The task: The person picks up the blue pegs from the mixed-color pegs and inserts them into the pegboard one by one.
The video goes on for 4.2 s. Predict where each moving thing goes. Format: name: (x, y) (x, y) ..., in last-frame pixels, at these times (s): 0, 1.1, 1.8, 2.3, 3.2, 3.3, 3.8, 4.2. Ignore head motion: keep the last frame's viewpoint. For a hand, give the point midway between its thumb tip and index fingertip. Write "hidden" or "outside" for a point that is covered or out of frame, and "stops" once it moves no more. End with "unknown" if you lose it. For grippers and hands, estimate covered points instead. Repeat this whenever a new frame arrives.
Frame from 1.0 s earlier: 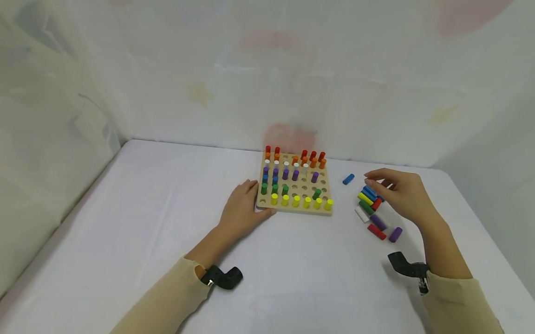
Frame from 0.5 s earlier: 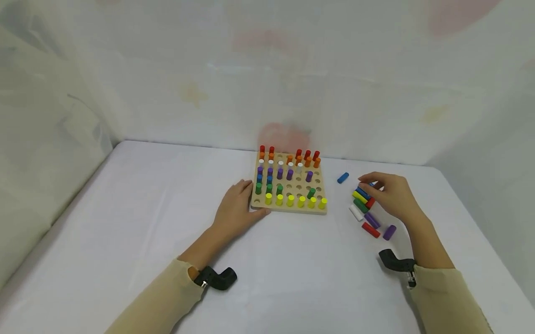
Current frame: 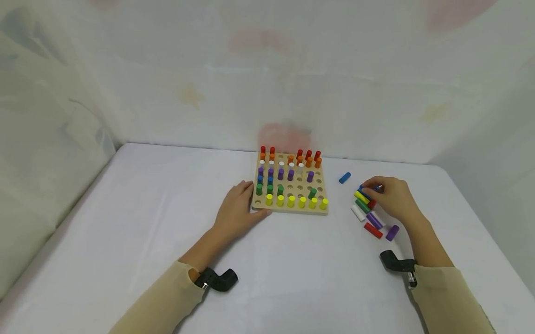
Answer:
blue cylindrical peg: (364, 193) (362, 190) (362, 188) (358, 188) (354, 184) (354, 182) (342, 174) (331, 169)
right hand: (359, 190) (354, 190) (354, 185) (353, 185) (349, 182) (347, 181) (336, 173) (325, 166)

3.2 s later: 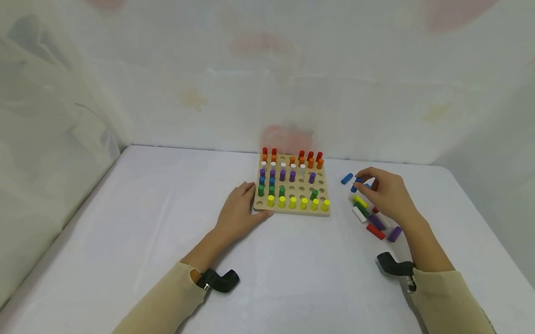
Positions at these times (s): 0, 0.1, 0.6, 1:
blue cylindrical peg: (356, 185) (355, 183) (343, 175) (332, 170)
right hand: (351, 183) (349, 182) (337, 174) (327, 167)

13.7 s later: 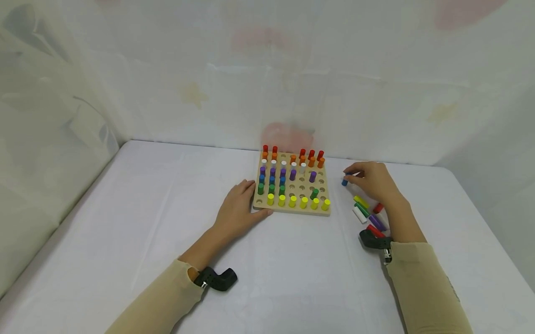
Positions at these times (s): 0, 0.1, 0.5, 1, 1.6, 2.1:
blue cylindrical peg: (346, 180) (346, 180) (348, 182) (347, 183) (341, 178) (333, 176)

